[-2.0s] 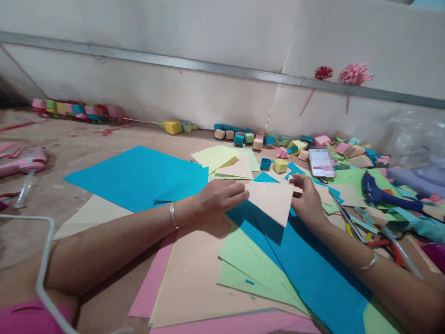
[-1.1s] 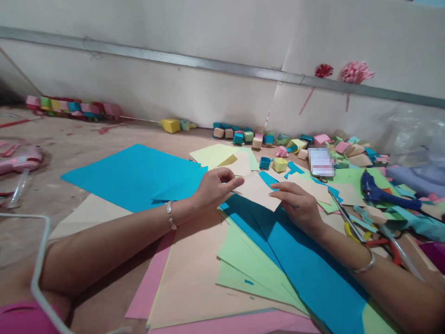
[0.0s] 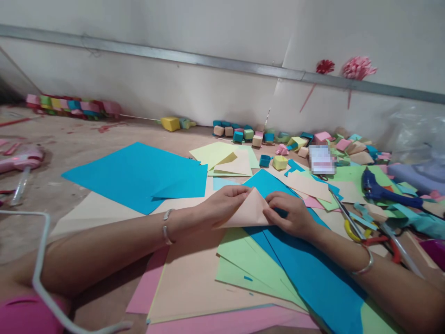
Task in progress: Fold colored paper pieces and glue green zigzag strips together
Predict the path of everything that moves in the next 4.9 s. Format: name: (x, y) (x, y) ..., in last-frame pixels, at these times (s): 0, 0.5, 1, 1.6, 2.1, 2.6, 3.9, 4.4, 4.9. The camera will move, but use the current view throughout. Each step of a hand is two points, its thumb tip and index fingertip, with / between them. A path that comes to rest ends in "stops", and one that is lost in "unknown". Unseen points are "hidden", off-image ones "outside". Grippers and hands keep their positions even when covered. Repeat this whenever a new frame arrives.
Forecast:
small peach paper square: (250, 212) (251, 213) (248, 207) (254, 212) (264, 241) (269, 212) (267, 215) (270, 216) (272, 216)
left hand: (258, 195)/(259, 202) (256, 206)/(252, 209) (250, 202)/(255, 199) (254, 203)/(260, 199) (263, 227)/(268, 211) (253, 204)/(248, 211) (244, 215)/(256, 217) (246, 222)/(264, 226) (261, 241)/(275, 229)
right hand: (267, 210)/(269, 216) (267, 209)/(270, 216) (270, 204)/(276, 211) (274, 198)/(271, 197) (269, 211)/(270, 221) (278, 192)/(277, 196) (267, 201)/(269, 207) stops

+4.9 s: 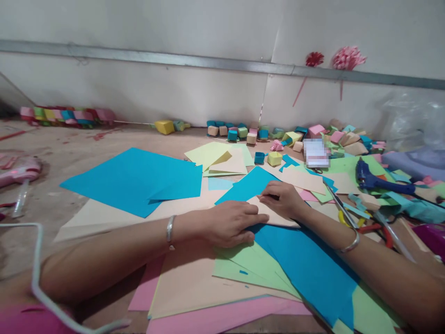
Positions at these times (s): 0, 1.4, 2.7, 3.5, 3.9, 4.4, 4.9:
small peach paper square: (266, 212) (258, 204) (255, 212) (239, 202) (244, 201) (247, 195) (250, 213)
left hand: (255, 237)/(269, 224) (287, 255)/(291, 229) (228, 223)/(216, 229) (234, 204)/(231, 205) (237, 207)/(232, 192) (241, 210)/(241, 200) (235, 209)/(234, 205)
right hand: (259, 197)/(261, 202) (262, 193)/(262, 198) (261, 193)/(262, 199) (275, 202)/(264, 199) (257, 209)/(261, 218) (260, 212)/(268, 219) (263, 205)/(260, 184)

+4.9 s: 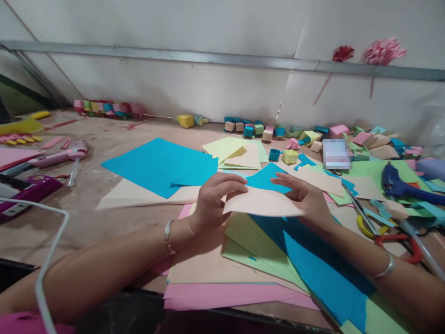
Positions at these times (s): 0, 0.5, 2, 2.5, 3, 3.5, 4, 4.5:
left hand: (248, 196)/(248, 193) (244, 196)/(250, 202) (242, 193)/(246, 195) (242, 190)/(246, 194) (244, 196)/(248, 200) (245, 198)/(247, 202) (248, 200)/(245, 209) (266, 202)/(256, 203)
right hand: (275, 197)/(274, 178) (286, 198)/(278, 193) (281, 190)/(282, 191) (282, 189)/(282, 180) (280, 192)/(276, 194) (280, 195)/(277, 200) stops

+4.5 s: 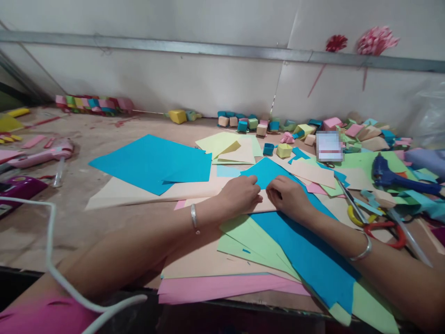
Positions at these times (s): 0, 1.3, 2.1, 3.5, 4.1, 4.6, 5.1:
small peach paper square: (263, 203) (264, 203) (261, 204) (265, 192) (261, 183) (270, 188) (270, 212)
left hand: (259, 196)/(249, 198) (262, 217)/(264, 200) (255, 222)/(268, 196) (258, 188)/(257, 154) (249, 166)/(245, 170) (260, 183)/(247, 181) (267, 189)/(257, 191)
right hand: (271, 189)/(270, 196) (290, 230)/(297, 243) unknown

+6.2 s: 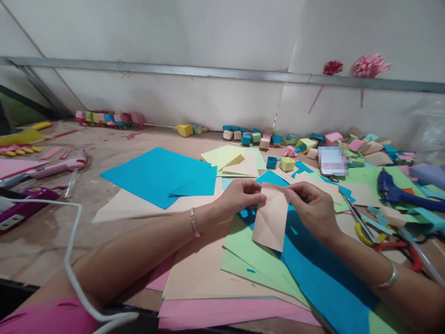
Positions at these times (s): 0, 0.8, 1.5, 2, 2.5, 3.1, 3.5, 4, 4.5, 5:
small peach paper square: (271, 217) (272, 255) (279, 229) (289, 201) (270, 190) (269, 196) (282, 197) (280, 197) (275, 195) (267, 193)
left hand: (271, 196)/(266, 195) (275, 226)/(272, 223) (280, 214)/(271, 218) (266, 192)/(262, 200) (265, 192)/(262, 197) (270, 183)/(278, 199) (284, 206)/(281, 181) (271, 208)/(278, 198) (264, 199)/(266, 197) (255, 190)/(260, 184)
right hand: (285, 191)/(285, 195) (279, 211)/(277, 221) (282, 197)/(283, 205) (294, 180)/(301, 185) (294, 179)/(283, 189) (280, 199)/(276, 198) (281, 200)/(281, 198) (282, 197)/(285, 198) (280, 197)/(278, 194) (280, 205)/(277, 183)

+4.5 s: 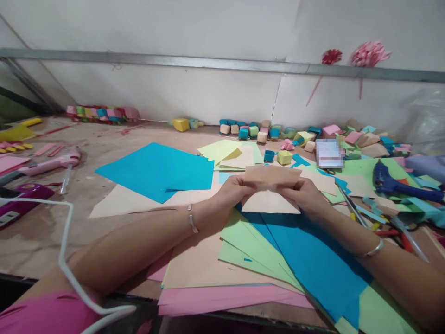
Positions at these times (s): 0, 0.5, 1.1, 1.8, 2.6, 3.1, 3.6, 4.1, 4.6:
small peach paper square: (271, 188) (264, 187) (269, 184) (270, 194) (272, 205) stops
left hand: (260, 192)/(262, 191) (251, 184)/(256, 177) (262, 185)/(262, 173) (256, 180)/(258, 182) (256, 193)/(258, 195) (255, 195)/(259, 198) (256, 196)/(257, 196) (266, 200)/(263, 203) (269, 200)/(275, 198)
right hand: (277, 190)/(274, 188) (276, 197)/(273, 176) (284, 185)/(282, 189) (284, 185)/(279, 189) (281, 193)/(279, 200) (280, 192)/(283, 197) stops

